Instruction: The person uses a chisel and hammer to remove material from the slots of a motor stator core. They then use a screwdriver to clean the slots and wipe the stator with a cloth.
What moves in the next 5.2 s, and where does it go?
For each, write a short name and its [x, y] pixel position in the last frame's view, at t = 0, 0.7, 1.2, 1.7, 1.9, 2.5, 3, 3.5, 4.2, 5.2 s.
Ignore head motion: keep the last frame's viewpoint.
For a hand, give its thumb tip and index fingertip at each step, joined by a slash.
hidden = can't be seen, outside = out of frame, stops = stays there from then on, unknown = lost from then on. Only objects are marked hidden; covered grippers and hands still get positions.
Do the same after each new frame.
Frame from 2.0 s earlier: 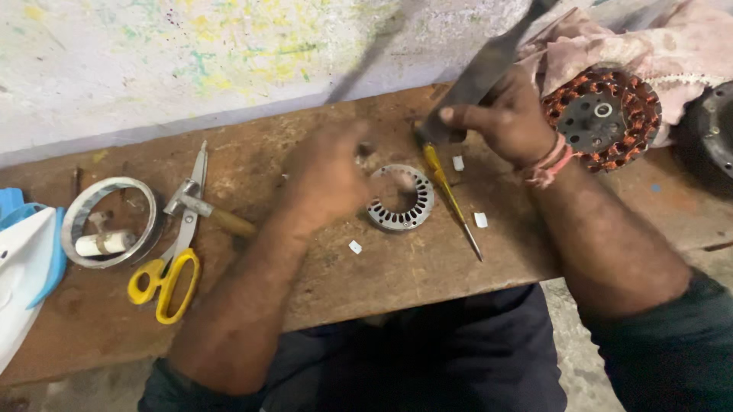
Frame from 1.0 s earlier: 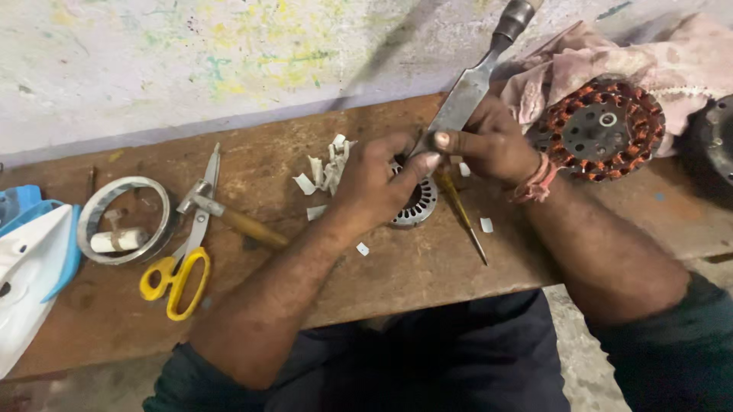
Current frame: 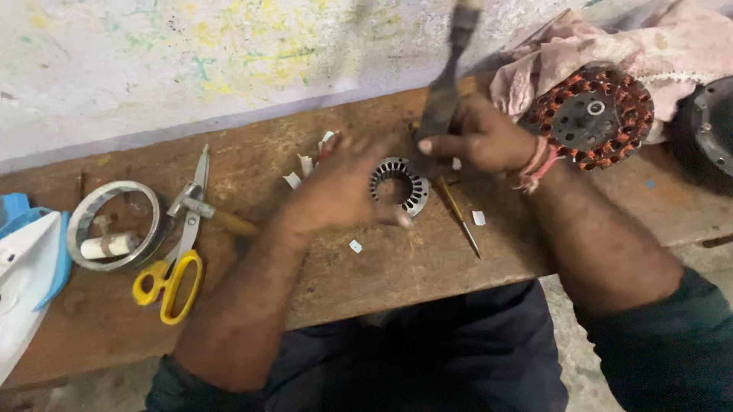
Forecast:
wide steel chisel with wooden handle: [444, 89] [487, 92] [482, 102] [464, 108] [468, 106] [474, 98] [474, 101] [468, 102] [465, 102] [457, 105]
small slotted steel stator core: [397, 189] [397, 178] [394, 179] stops
right hand: [424, 149]/[430, 156] [440, 151]/[443, 154] [440, 153]/[444, 156] [431, 162]/[431, 160] [437, 165]/[437, 168] [438, 154]/[438, 157] [436, 152]/[439, 153] [436, 159]/[438, 161] [432, 161]/[436, 161] [428, 158]/[429, 151]

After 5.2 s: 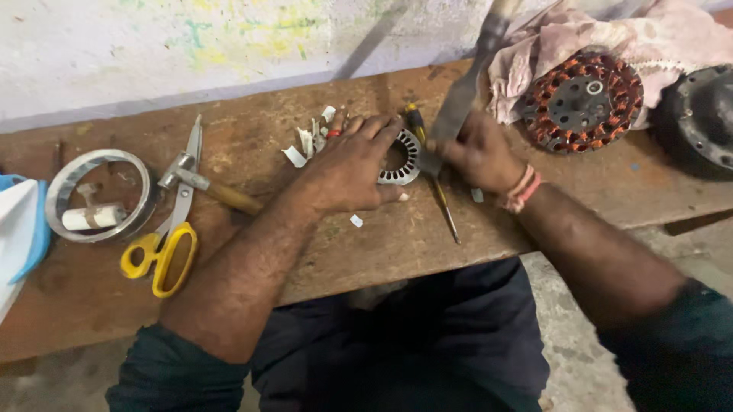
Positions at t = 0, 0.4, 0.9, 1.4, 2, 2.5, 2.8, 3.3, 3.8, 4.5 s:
wide steel chisel with wooden handle: [464, 89] [473, 88] [472, 88] [469, 87] [465, 90] [461, 89] [468, 78] [475, 76] [476, 72] [496, 70]
right hand: [433, 142]/[433, 135] [431, 145]/[429, 141] [435, 147]/[435, 148] [437, 141]/[437, 134] [432, 148]/[431, 138] [432, 151]/[437, 147] [435, 136]/[435, 123] [440, 134]/[436, 124] [440, 133]/[437, 115] [455, 112]/[449, 111]

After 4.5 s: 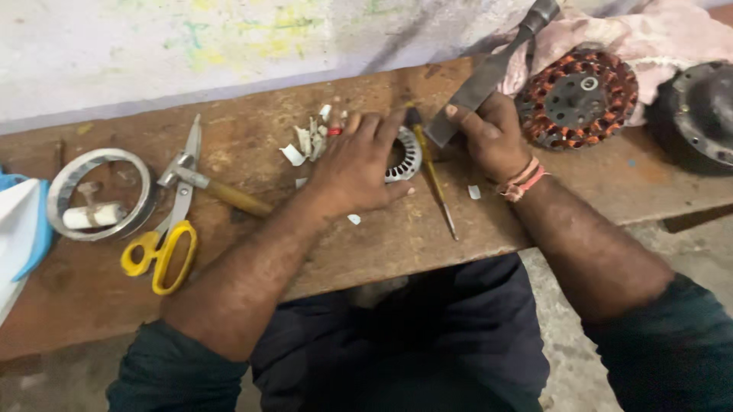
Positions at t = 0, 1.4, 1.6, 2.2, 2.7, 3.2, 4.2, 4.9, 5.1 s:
wide steel chisel with wooden handle: [493, 69] [475, 83] [476, 94] [466, 86] [458, 81] [452, 82] [459, 78] [459, 84] [456, 93]
right hand: [452, 111]/[447, 109] [429, 138]/[432, 133] [423, 147]/[427, 141] [421, 141]/[422, 134] [428, 146]/[451, 137] [425, 149]/[442, 147] [423, 151]/[438, 149] [424, 152]/[428, 138] [421, 159]/[426, 148]

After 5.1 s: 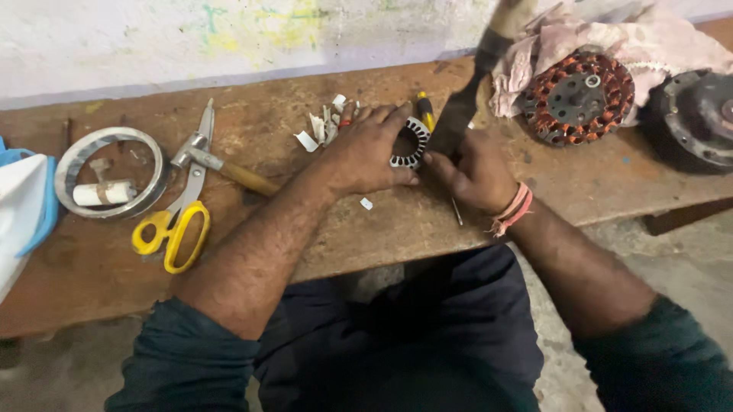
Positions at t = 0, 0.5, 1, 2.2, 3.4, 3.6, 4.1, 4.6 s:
wide steel chisel with wooden handle: [470, 92] [469, 93] [480, 81] [465, 103] [380, 56] [391, 59] [376, 65] [357, 59]
left hand: [414, 183]/[407, 105] [412, 181]/[406, 102] [415, 183]/[405, 103] [411, 182]/[407, 103] [401, 79]/[399, 78] [417, 79]/[409, 89] [407, 102]/[399, 98] [391, 94]/[386, 93]
right hand: [433, 153]/[439, 143] [434, 156]/[457, 156] [437, 149]/[442, 137] [432, 161]/[433, 137] [423, 192]/[419, 83] [420, 198]/[408, 107] [424, 189]/[423, 83] [424, 191]/[425, 80]

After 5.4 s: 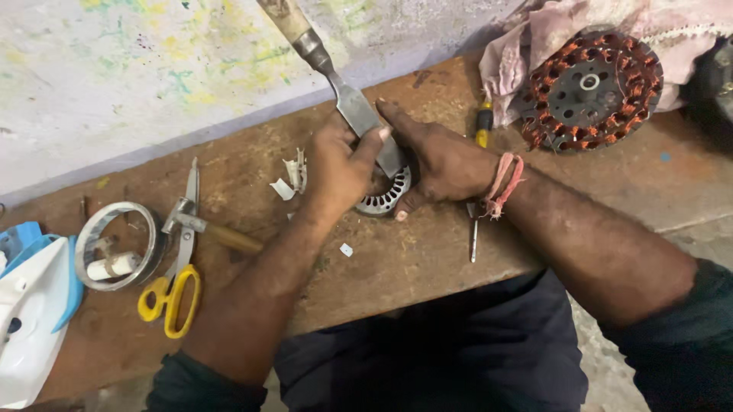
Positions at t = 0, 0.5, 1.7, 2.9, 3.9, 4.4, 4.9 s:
wide steel chisel with wooden handle: [346, 94] [332, 85] [335, 79] [351, 88] [356, 85] [356, 87] [321, 75]
left hand: [378, 121]/[370, 109] [371, 123]/[362, 111] [373, 124]/[368, 120] [382, 123]/[378, 112] [384, 125]/[378, 113] [384, 126]/[377, 114] [358, 104]/[356, 102]
right hand: [398, 215]/[385, 94] [396, 216]/[380, 93] [394, 215]/[379, 93] [397, 217]/[373, 115] [396, 215]/[380, 114] [396, 215]/[377, 115] [401, 188]/[390, 72]

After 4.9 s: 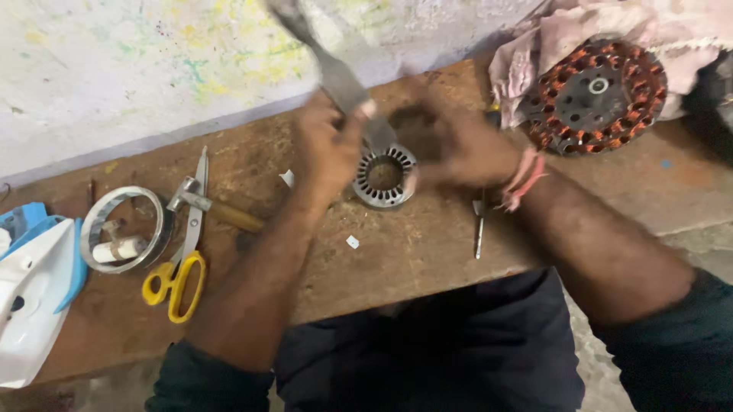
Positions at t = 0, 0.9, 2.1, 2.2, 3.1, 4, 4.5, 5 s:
wide steel chisel with wooden handle: [334, 73] [467, 66] [449, 83] [466, 95] [456, 81] [435, 82] [439, 80] [452, 100]
small slotted steel stator core: [385, 176] [375, 174] [372, 158] [378, 160] stops
left hand: [369, 103]/[367, 101] [408, 187]/[353, 117] [402, 194]/[377, 126] stops
right hand: [409, 187]/[402, 73] [424, 136]/[414, 130] [415, 147]/[404, 147] [414, 152]/[405, 150] [417, 152]/[411, 147] [416, 143]/[413, 129] [414, 147]/[415, 139] [409, 155]/[406, 149]

